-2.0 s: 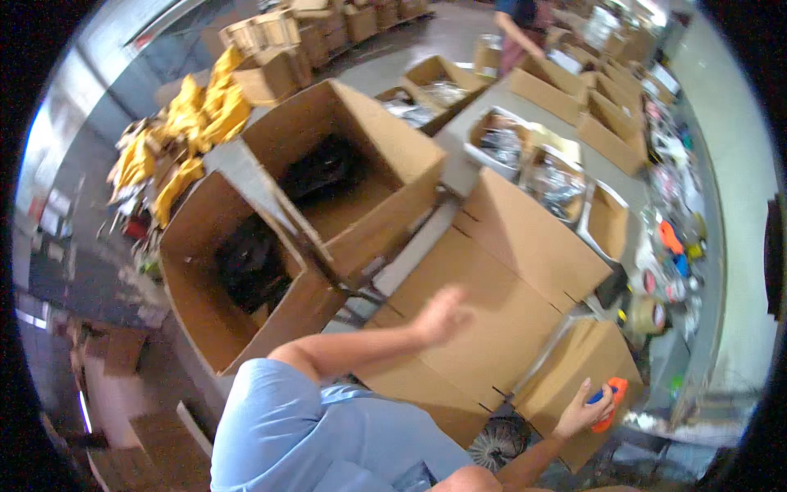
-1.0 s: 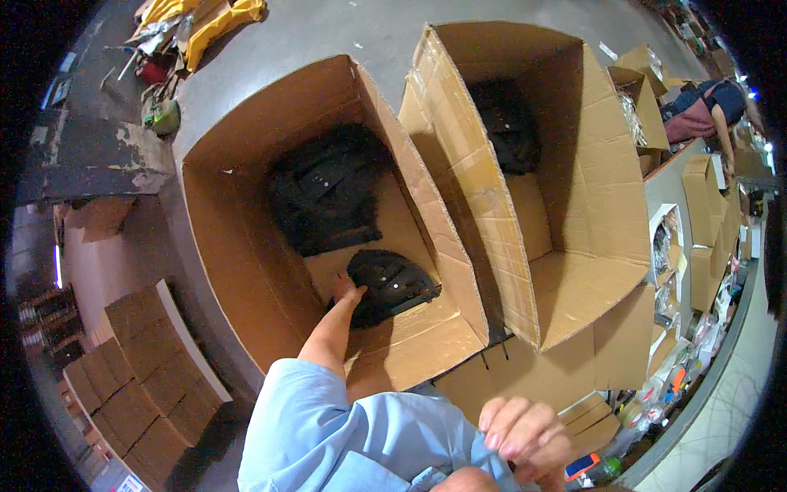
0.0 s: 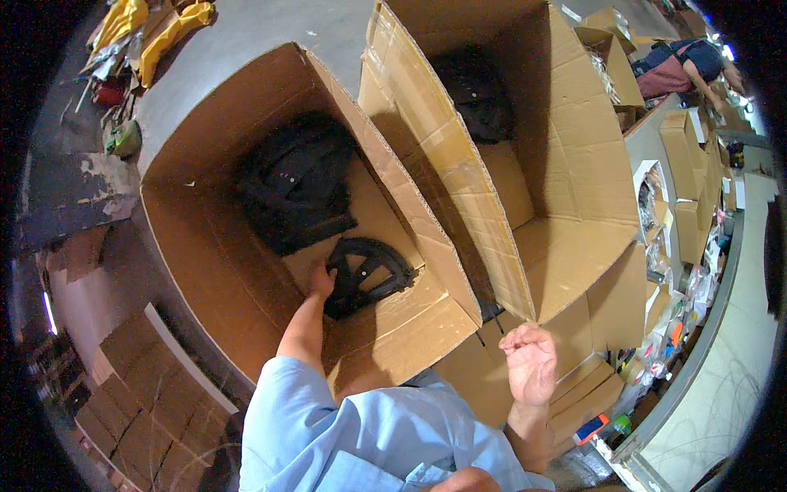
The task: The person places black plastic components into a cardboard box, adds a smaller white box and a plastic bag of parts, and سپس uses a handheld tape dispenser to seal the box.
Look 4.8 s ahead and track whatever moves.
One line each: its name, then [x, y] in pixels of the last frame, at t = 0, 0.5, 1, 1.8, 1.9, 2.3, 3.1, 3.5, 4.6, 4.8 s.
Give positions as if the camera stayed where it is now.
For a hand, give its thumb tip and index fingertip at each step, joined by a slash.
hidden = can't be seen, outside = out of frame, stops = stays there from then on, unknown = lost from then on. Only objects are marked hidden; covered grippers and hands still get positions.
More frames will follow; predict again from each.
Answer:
stack of black plastic frames: [366, 276] [365, 275] [536, 358] [558, 326] [556, 325] [558, 325] [558, 325] [562, 331] stops
white cardboard tray: [654, 252] [654, 252] [654, 252] [654, 252] [654, 252] [651, 256] [672, 277] [632, 334] [666, 285] [653, 261]
clear plastic bags of parts: [654, 253] [654, 253] [654, 253] [654, 253] [654, 253] [649, 253] [672, 272] [618, 324] [565, 327] [565, 327]
left hand: [333, 268]/[323, 259] [329, 261]/[329, 259] [448, 325]/[449, 317] [517, 350]/[539, 343] [515, 345]/[535, 341] [523, 348]/[543, 342] [526, 359]/[543, 344] [561, 338]/[582, 297] [526, 355]/[545, 339] [526, 337]/[539, 313]
right hand: [555, 366]/[526, 338] [531, 364]/[514, 347] [554, 394]/[556, 362] [616, 295]/[623, 293] [645, 291]/[646, 292] [640, 268]/[640, 270] [648, 295]/[647, 294] [601, 369]/[613, 356] [650, 308]/[646, 304] [644, 292]/[643, 291]

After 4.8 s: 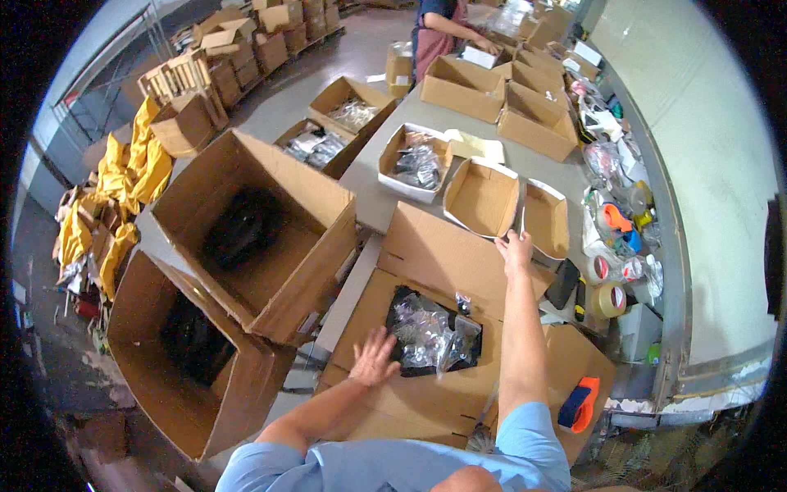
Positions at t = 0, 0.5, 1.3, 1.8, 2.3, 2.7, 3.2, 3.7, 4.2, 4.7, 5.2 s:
orange and blue tape dispenser: [579, 405] [579, 405] [579, 405] [579, 405] [579, 405] [579, 405] [579, 405] [579, 405] [579, 405] [579, 405] [548, 357]
stack of black plastic frames: [242, 225] [242, 225] [251, 221] [253, 198] [375, 358] [445, 342] [435, 334] [435, 334] hidden hidden hidden
left hand: [398, 365]/[392, 337] [329, 316]/[327, 283] [262, 237]/[261, 235] [258, 200]/[256, 193] [332, 351]/[350, 350] [361, 356]/[355, 331] [349, 439]/[367, 432] [399, 339]/[401, 334] [406, 362]/[418, 339] [410, 357]/[422, 341] [417, 357]/[427, 342]
right hand: [510, 230]/[514, 231] [481, 267]/[498, 240] [461, 401]/[475, 385] [446, 382]/[456, 367] [422, 366]/[424, 344] [445, 365]/[445, 359] [444, 350]/[451, 352] [463, 302]/[495, 278] [421, 365]/[446, 347] [545, 385]/[558, 384] [550, 370]/[566, 348]

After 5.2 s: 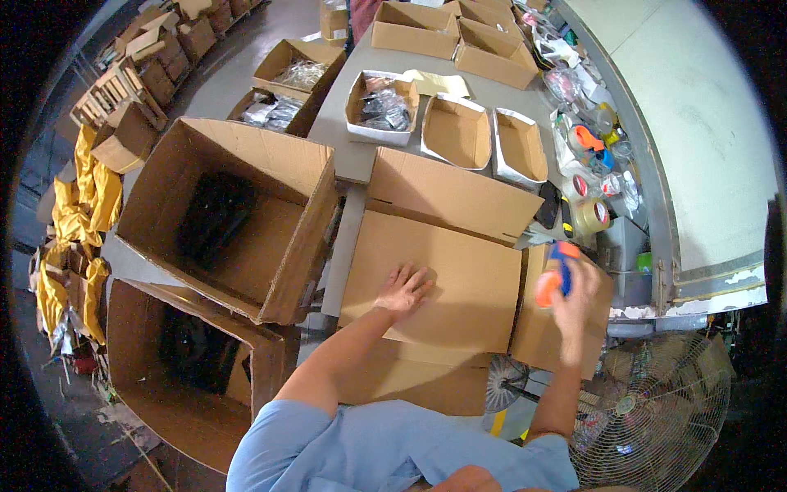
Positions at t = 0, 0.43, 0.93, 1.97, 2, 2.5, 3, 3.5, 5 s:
orange and blue tape dispenser: [557, 273] [449, 274] [474, 305] [445, 304] [449, 304] [451, 309] [475, 310] [449, 249] [451, 320]
left hand: [423, 300]/[429, 283] [428, 297]/[431, 279] [424, 294]/[429, 278] [417, 289]/[416, 286] [416, 288]/[414, 286] [423, 290]/[422, 287] [410, 268]/[415, 274] [426, 295]/[433, 283] [433, 335]/[442, 310]
right hand: [560, 286]/[571, 262] [447, 266]/[449, 256] [496, 291]/[480, 289] [466, 296]/[455, 286] [470, 296]/[458, 288] [475, 298]/[459, 295] [499, 307]/[487, 302] [457, 246]/[460, 232] [435, 230]/[447, 224]

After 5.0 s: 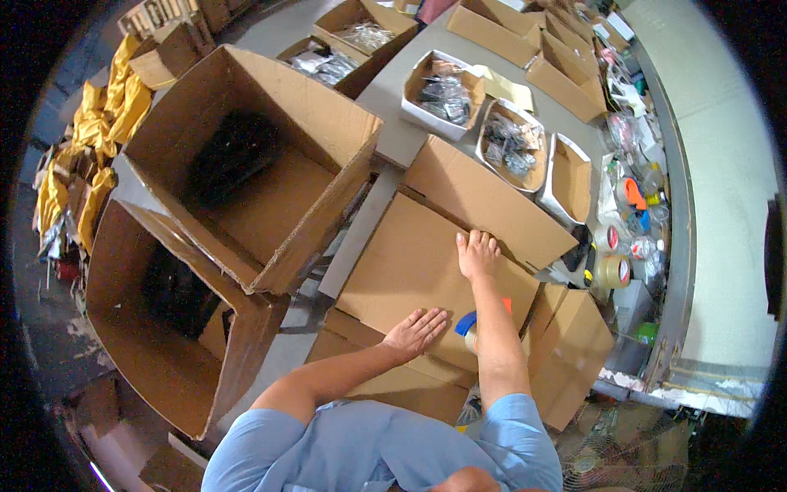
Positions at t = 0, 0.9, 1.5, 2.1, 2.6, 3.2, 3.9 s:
orange and blue tape dispenser: [475, 326] [475, 326] [475, 326] [455, 345] [386, 288] [425, 318] [409, 305]
flat brown folding cardboard box: [433, 280] [412, 309] [416, 307] [422, 311] stops
left hand: [425, 344]/[443, 322] [352, 324]/[337, 321] [375, 289]/[361, 266] [380, 282]/[376, 283] [373, 272]/[373, 266] [372, 270]/[372, 268] [386, 281]/[377, 280]
right hand: [460, 238]/[474, 235] [394, 231]/[406, 225] [413, 253]/[428, 234] [431, 357]/[451, 344] [402, 312]/[404, 280] [434, 335]/[430, 308] [420, 328]/[411, 296]

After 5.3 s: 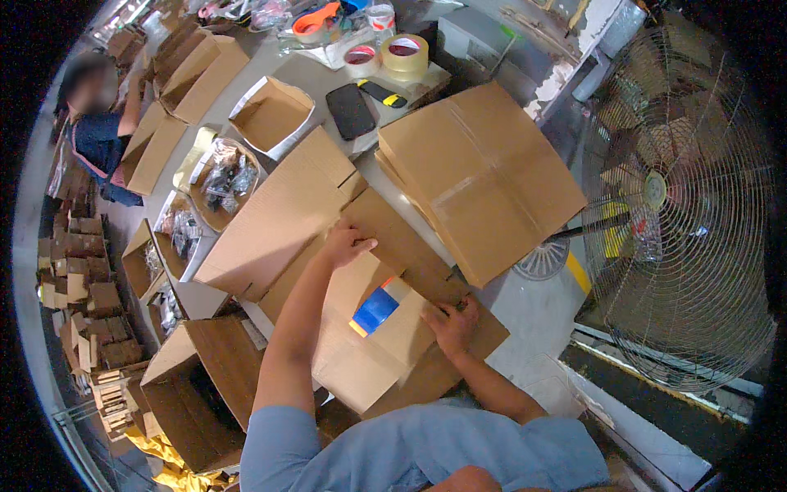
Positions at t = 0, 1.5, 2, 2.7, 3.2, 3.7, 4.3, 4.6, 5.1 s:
orange and blue tape dispenser: [376, 307] [400, 294] [401, 294] [392, 241] [392, 249] [392, 249] [392, 249] [381, 259] hidden
flat brown folding cardboard box: [371, 326] [348, 357] [346, 355] [344, 347] [347, 347] [468, 185] [462, 139] stops
left hand: [374, 245]/[369, 237] [370, 308]/[374, 309] [375, 317]/[376, 308] [393, 337]/[375, 316] [302, 391]/[310, 386] [301, 310]/[315, 267] [325, 387]/[316, 376] [251, 474]/[247, 472] [332, 464]/[333, 465]
right hand: [426, 315]/[443, 302] [404, 290]/[418, 273] [409, 291]/[422, 272] [402, 260]/[406, 242] [358, 330]/[367, 300] [555, 238]/[535, 227] [587, 210]/[580, 200] [394, 289]/[392, 275] unknown

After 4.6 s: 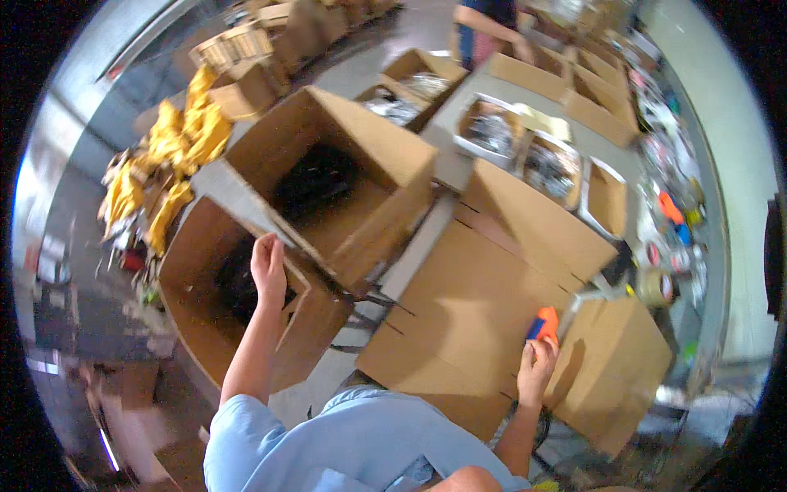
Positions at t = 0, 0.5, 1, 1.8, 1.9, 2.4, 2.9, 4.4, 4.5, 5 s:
orange and blue tape dispenser: [544, 330] hidden hidden hidden hidden hidden hidden [624, 361] stops
single black plastic frame: hidden [314, 335] [327, 337] [264, 287] [270, 284] [268, 284] [252, 280] [469, 302] [470, 297] [500, 297]
stack of black plastic frames: [246, 277] [246, 277] [246, 277] [246, 277] [250, 277] [250, 278] [238, 274] [474, 289] [478, 289] [519, 283]
left hand: [278, 242]/[277, 237] [269, 309]/[267, 309] [311, 342]/[307, 340] [288, 296]/[292, 301] [295, 288]/[299, 295] [291, 284]/[294, 280] [273, 282]/[275, 279] [441, 330]/[445, 331] [455, 330]/[458, 328] [464, 327]/[462, 302]

